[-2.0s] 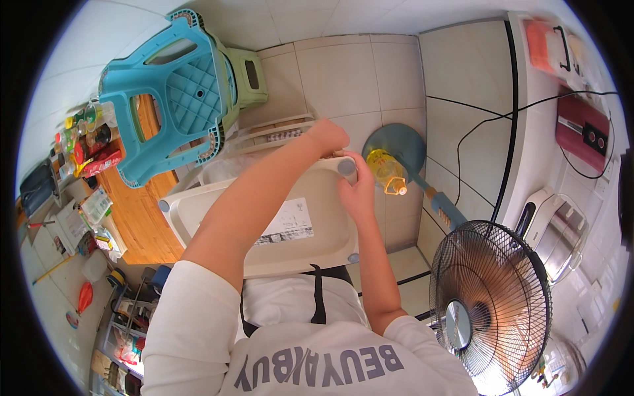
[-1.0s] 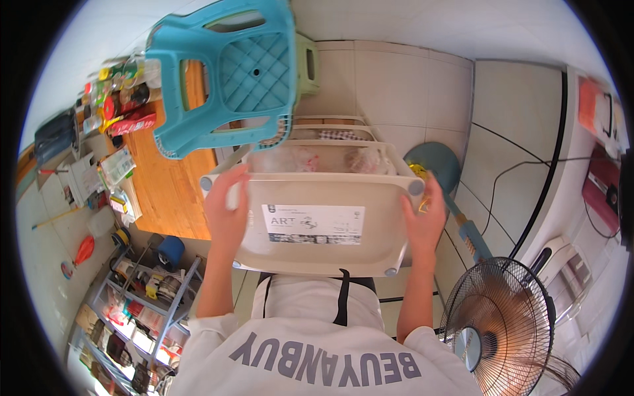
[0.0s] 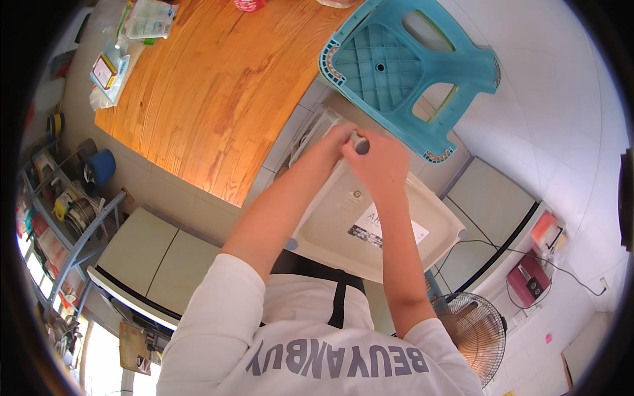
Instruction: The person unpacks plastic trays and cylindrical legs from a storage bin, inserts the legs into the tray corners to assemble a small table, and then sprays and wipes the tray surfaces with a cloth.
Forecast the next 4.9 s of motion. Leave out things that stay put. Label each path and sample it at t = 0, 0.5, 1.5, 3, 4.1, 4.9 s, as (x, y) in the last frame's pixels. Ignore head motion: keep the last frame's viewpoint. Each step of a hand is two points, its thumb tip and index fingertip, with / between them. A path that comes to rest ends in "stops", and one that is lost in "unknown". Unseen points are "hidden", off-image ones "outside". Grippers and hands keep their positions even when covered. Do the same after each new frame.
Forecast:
beige plastic tray with label: (376, 218) (376, 216) (381, 222) (382, 222) (378, 222) (353, 259)
left hand: (359, 128)/(362, 131) (364, 128)/(366, 134) (297, 187)/(290, 186) (303, 192)/(312, 199) (306, 186)/(317, 194) (303, 186)/(314, 192)
right hand: (352, 142)/(360, 135) (352, 149)/(369, 138) (285, 235)/(294, 217) (302, 232)/(294, 224) (297, 243)/(287, 221) (296, 271)/(297, 273)

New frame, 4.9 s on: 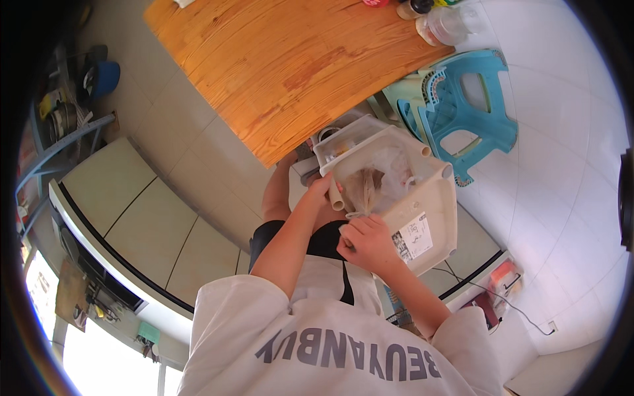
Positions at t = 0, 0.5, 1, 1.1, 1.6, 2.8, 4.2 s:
beige plastic tray with label: (411, 233) (426, 230) (414, 235) (415, 238) (416, 236) (405, 239) (428, 266)
left hand: (330, 170)/(337, 179) (324, 162)/(325, 169) (440, 234)/(451, 225) (449, 240)/(462, 233) (439, 214)/(443, 202) (435, 233)/(437, 220) (453, 265)/(474, 254)
right hand: (346, 239)/(353, 239) (377, 229)/(394, 215) (401, 270)/(395, 272) (400, 270)/(394, 273) (405, 271)/(400, 277) (435, 254)/(424, 247) (452, 288)/(443, 287)

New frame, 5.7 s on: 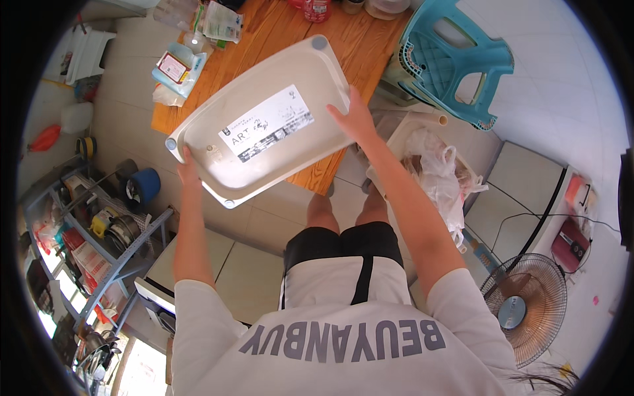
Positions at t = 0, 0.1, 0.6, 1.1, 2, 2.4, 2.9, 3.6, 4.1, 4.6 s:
beige plastic tray with label: (263, 123) (269, 115) (273, 121) (272, 126) (254, 102) (249, 107) (243, 110) (245, 120) (231, 144) (224, 140)
beige cylindrical leg: hidden hidden (307, 44) (333, 73) (344, 80) (341, 88) (337, 90) (336, 87) (334, 103) (336, 94)
left hand: (186, 145)/(192, 148) (196, 150)/(204, 154) (206, 156)/(210, 156) (274, 95)/(267, 79) (314, 105)/(312, 101) (302, 110)/(300, 104) (301, 115)/(299, 113) (298, 120)/(297, 115) (302, 141)/(303, 138) (292, 147)/(294, 145)
right hand: (334, 106)/(350, 89) (343, 109)/(360, 92) (350, 128)/(361, 120) (345, 145)/(349, 139) (337, 59)/(341, 72) (339, 70)/(342, 81) (339, 75)/(339, 89) (336, 73)/(338, 88) (329, 89)/(329, 103) (343, 77)/(340, 95)

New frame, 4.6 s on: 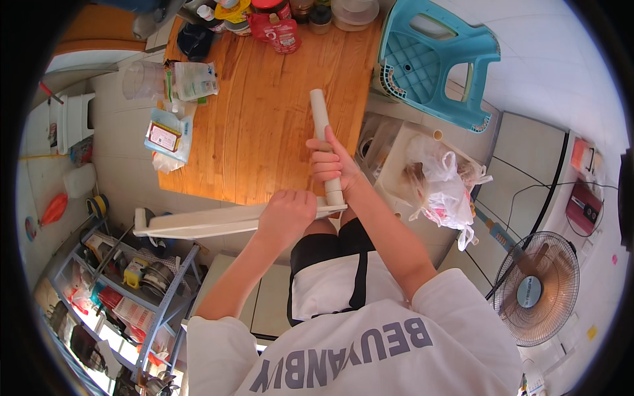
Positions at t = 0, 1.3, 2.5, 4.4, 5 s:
beige plastic tray with label: (238, 220) (223, 333) (236, 327) (228, 261) (267, 173)
beige cylindrical leg: (326, 147) (399, 321) (379, 279) (305, 61) (305, 61)
left hand: (299, 208)/(300, 208) (346, 334)/(334, 316) (326, 325)/(312, 314) (160, 279)/(177, 287) (194, 216)/(187, 208)
right hand: (329, 125)/(330, 148) (388, 356)/(400, 333) (368, 305)/(353, 286) (324, 197)/(297, 168) (319, 142)/(319, 148)

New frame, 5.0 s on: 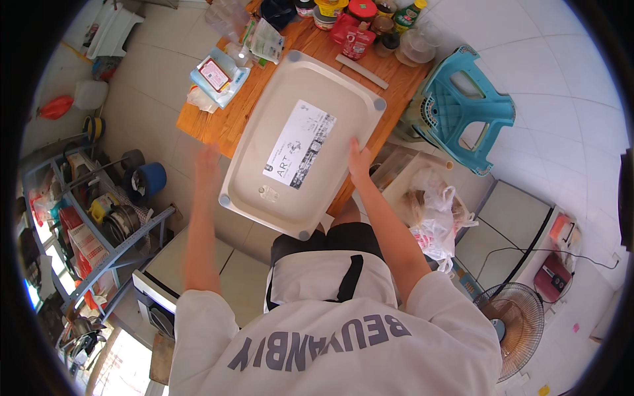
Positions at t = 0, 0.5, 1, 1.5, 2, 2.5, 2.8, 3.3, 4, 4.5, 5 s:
beige plastic tray with label: (301, 145) (323, 126) (314, 122) stops
large white plastic bag with red logo: (437, 228) (437, 228) (437, 228) (437, 228) (437, 228) (443, 234) (474, 269) (432, 289) (366, 270) (384, 272) (362, 269)
translucent bag with brown contents: (411, 204) (411, 204) (411, 204) (411, 204) (411, 204) (411, 204) (411, 204) (411, 204) (424, 223) (422, 240) (380, 228)
left hand: (218, 152)/(211, 144) (255, 196)/(255, 193) (264, 199)/(265, 200) (301, 197)/(300, 192) (406, 257)/(395, 258) (397, 270)/(392, 269) (437, 299)/(453, 273) (424, 306)/(431, 302) (355, 294)/(362, 284) (390, 279)/(389, 251) (365, 266)/(362, 240)
right hand: (354, 138)/(349, 144) (336, 162)/(331, 157) (280, 174)/(280, 182) (371, 246)/(372, 240) (435, 255)/(454, 248) (452, 255)/(457, 248) (464, 297)/(474, 291) (441, 326)/(446, 321) (440, 239)/(448, 232) (414, 315)/(427, 311) (431, 201)/(439, 196)

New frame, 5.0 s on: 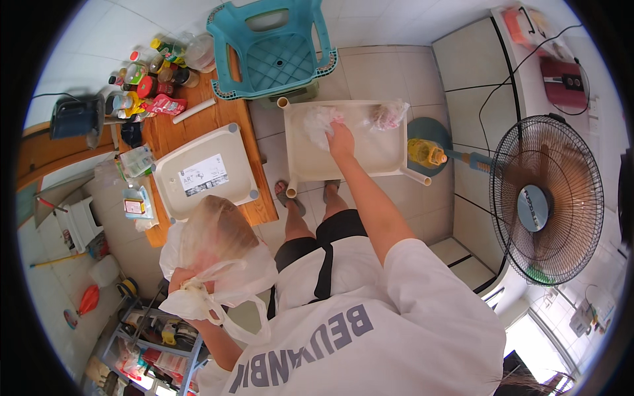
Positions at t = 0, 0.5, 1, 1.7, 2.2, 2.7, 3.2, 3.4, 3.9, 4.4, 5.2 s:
large white plastic bag with red logo: (233, 272) (234, 241) (246, 271) (260, 283) (263, 289) (247, 327) (238, 364) (246, 365) (250, 363) (233, 352) (198, 367)
translucent bag with brown contents: (218, 233) (236, 239) (250, 244) (255, 259) (254, 265) (239, 309) (227, 355) (233, 358) (237, 356) (222, 345) (183, 356)
small white bag with red print: (323, 126) (262, 198) (215, 219) (224, 231) (221, 241) (209, 288) (209, 349) (219, 354) (227, 356) (214, 347) (185, 355)
small clear plastic bag of food: (387, 116) (387, 116) (384, 116) (370, 130) (394, 140) (314, 279) (210, 341) (181, 340) (142, 327) (133, 314) (149, 326)
left hand: (203, 276)/(186, 261) (273, 267)/(228, 228) (202, 272)/(174, 267) (192, 291)/(173, 284) (194, 307)/(183, 298) (208, 340)/(196, 334) (216, 376)/(211, 373) (226, 381)/(223, 379) (237, 383)/(236, 383) (223, 374)/(225, 375) (192, 362)/(194, 368)
right hand: (327, 135)/(330, 123) (263, 275)/(246, 246) (379, 116)/(389, 98) (374, 133)/(386, 123) (409, 175)/(418, 158) (325, 317)/(323, 332) (201, 353)/(199, 364) (183, 353)/(179, 359) (143, 342)/(131, 328) (128, 325)/(124, 312) (148, 326)/(140, 323)

